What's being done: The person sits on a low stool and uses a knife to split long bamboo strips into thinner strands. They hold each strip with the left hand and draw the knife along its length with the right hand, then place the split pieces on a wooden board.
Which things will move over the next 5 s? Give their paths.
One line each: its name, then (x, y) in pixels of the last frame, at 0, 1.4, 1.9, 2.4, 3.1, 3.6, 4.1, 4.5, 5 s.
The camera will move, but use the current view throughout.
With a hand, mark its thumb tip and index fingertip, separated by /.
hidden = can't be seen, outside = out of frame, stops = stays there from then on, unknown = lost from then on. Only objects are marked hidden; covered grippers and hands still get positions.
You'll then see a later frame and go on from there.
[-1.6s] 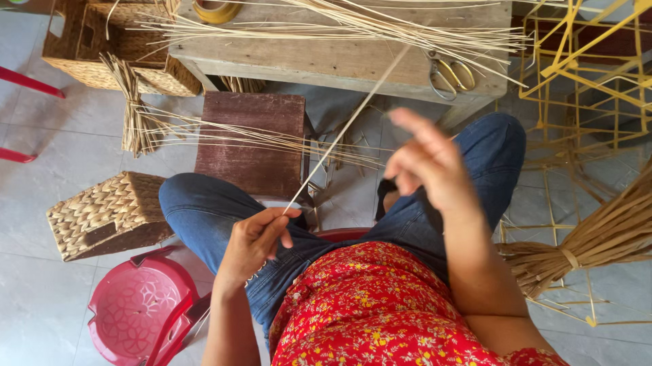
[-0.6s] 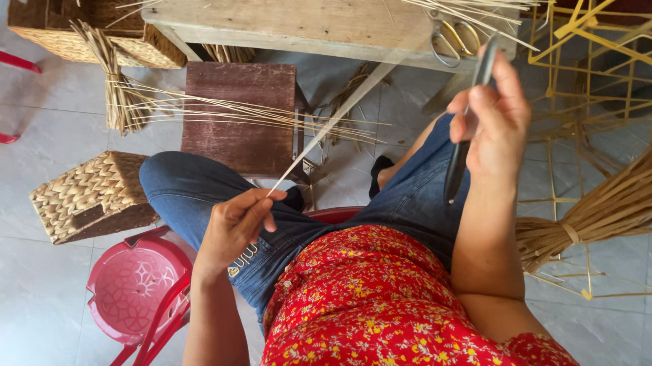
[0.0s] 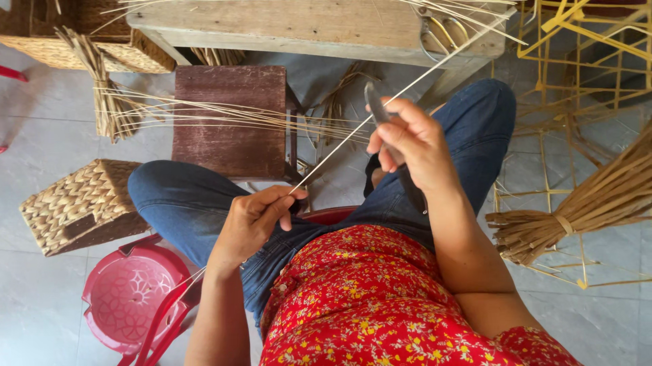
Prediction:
knife with black handle: (393, 148) (404, 147) (468, 134) (412, 153) (387, 149) (383, 146) (386, 140) (402, 92) (396, 98)
long bamboo strip: (341, 143) (316, 166) (283, 166) (257, 99) hidden hidden hidden hidden hidden
left hand: (291, 199)/(302, 194) (280, 200)/(289, 190) (270, 185)/(280, 175) (251, 97)/(267, 86) (235, 104)/(242, 91) (235, 107)/(243, 96) (242, 97)/(249, 84) (276, 18)/(273, 11) outside
right hand: (382, 127)/(373, 106) (395, 124)/(389, 103) (472, 98)/(474, 69) (401, 125)/(386, 104) (371, 129)/(356, 124) (369, 124)/(356, 118) (370, 114)/(357, 110) (385, 66)/(375, 60) (379, 74)/(369, 70)

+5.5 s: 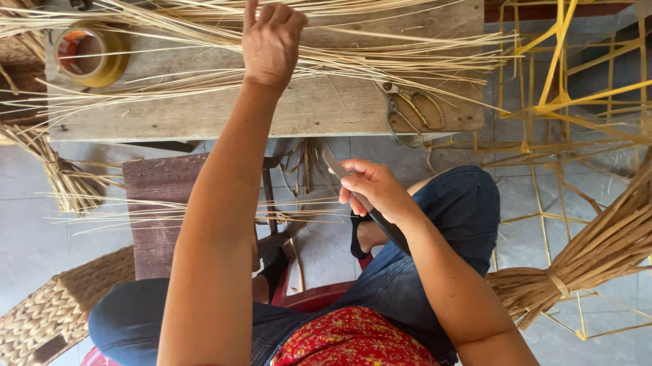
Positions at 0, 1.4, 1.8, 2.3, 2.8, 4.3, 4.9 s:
knife with black handle: (367, 202) (340, 311) (336, 315) (418, 266) (466, 242) (483, 247) (356, 304)
long bamboo strip: hidden (294, 314) (298, 301) (310, 309) (286, 328) (246, 335) (308, 297)
left hand: (294, 18)/(301, 22) outside (276, 342)/(283, 327) (257, 358)/(269, 349) outside/(248, 360) outside/(239, 357) (279, 341)/(289, 331)
right hand: (344, 179)/(334, 169) (320, 298)/(310, 267) (317, 298)/(308, 273) (411, 238)/(406, 216) (472, 211)/(475, 194) (480, 211)/(482, 184) (336, 288)/(323, 264)

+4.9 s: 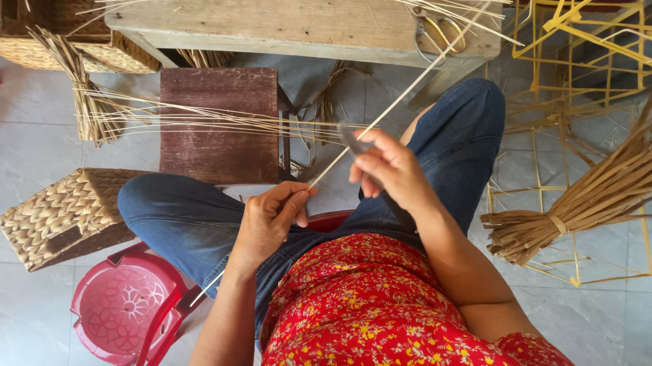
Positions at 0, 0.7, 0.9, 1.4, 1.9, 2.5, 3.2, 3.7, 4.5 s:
knife with black handle: (375, 177) (450, 147) (412, 175) (393, 163) (441, 146) (384, 192) (436, 147) (411, 178) (461, 143)
long bamboo strip: (334, 163) (317, 178) (305, 176) (336, 169) (303, 200) (312, 171) (299, 195) (300, 182) (335, 176)
left hand: (305, 194)/(313, 191) (297, 199)/(300, 187) (296, 191)/(305, 186) (301, 204)/(311, 203) (275, 221)/(286, 222) (293, 193)/(304, 192) (277, 212)/(288, 213) (286, 197)/(297, 196) (304, 201)/(315, 202)
right hand: (359, 159)/(350, 139) (450, 115)/(452, 89) (396, 151)/(390, 116) (382, 142)/(375, 126) (439, 116)/(435, 103) (362, 177)/(348, 145) (433, 117)/(429, 102) (399, 151)/(390, 122) (466, 106)/(462, 93)

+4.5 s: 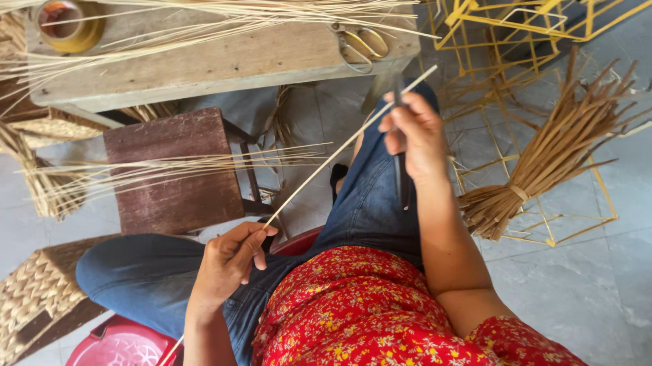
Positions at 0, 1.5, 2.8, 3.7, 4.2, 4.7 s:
knife with black handle: (400, 142) (338, 193) (358, 174) (340, 208) (376, 168) (345, 181)
long bamboo strip: (287, 201) (305, 188) (320, 172) (223, 154) (295, 167) (310, 178)
left hand: (262, 233)/(274, 231) (290, 206)/(302, 208) (290, 210)/(301, 207) (229, 157)/(233, 148) (294, 196)/(297, 182) (298, 197)/(304, 196)
right hand: (396, 107)/(390, 96) (322, 181)/(308, 167) (346, 160)/(337, 140) (322, 205)/(302, 172) (366, 147)/(355, 124) (333, 169)/(323, 151)

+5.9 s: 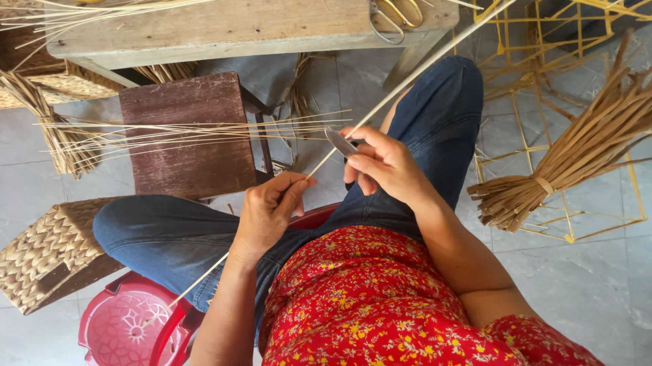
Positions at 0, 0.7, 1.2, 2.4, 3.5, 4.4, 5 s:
knife with black handle: (367, 171) (467, 120) (385, 148) (359, 166) (303, 152) (379, 96) (396, 93)
long bamboo strip: (328, 157) (297, 173) (319, 163) hidden hidden hidden hidden
small dark red wooden stool: (188, 136) (188, 136) (188, 136) (188, 136) (222, 111) (271, 95) (271, 95)
bunch of thin split bamboo strands: (197, 132) (197, 132) (197, 132) (194, 129) (236, 109) (282, 87) (273, 81)
left hand: (304, 184)/(310, 182) (284, 190)/(291, 178) (299, 184)/(308, 182) (231, 133)/(218, 111) (251, 113)/(246, 90) (311, 103)/(311, 84) (357, 208)/(374, 194)
right hand: (353, 157)/(342, 134) (464, 90)/(463, 62) (372, 129)/(365, 103) (329, 149)/(325, 141) (278, 139)/(277, 130) (355, 69)/(343, 71) (372, 75)/(359, 81)

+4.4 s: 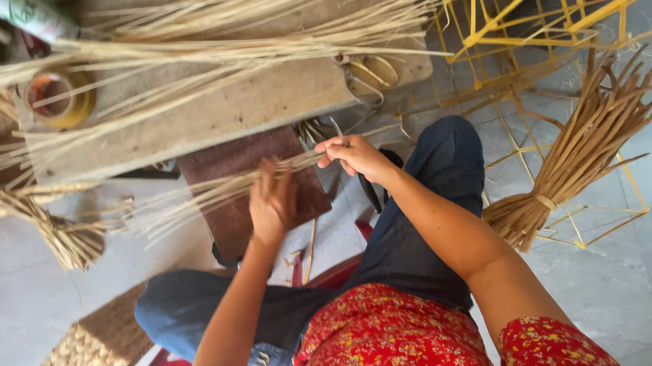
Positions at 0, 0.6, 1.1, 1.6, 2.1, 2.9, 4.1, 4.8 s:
knife with black handle: (358, 168) (374, 160) (379, 169) (363, 193) (354, 201) (359, 217) (395, 302) (377, 330)
long bamboo strip: hidden hidden hidden hidden hidden hidden (369, 263) (339, 257)
bunch of thin split bamboo strands: (260, 177) (247, 174) stops
left hand: (292, 188)/(288, 171) (361, 272)/(375, 250) (364, 249)/(365, 235) (236, 67)/(235, 67) (236, 42)/(235, 44) (205, 14)/(216, 19) (335, 301)/(335, 288) (326, 270)/(343, 268)
right hand: (328, 149)/(317, 149) (347, 148)/(335, 153) (356, 143)/(344, 150) (337, 167)/(324, 173) (324, 182)/(313, 187) (347, 184)/(328, 195) (382, 298)/(386, 236) (366, 322)/(338, 289)

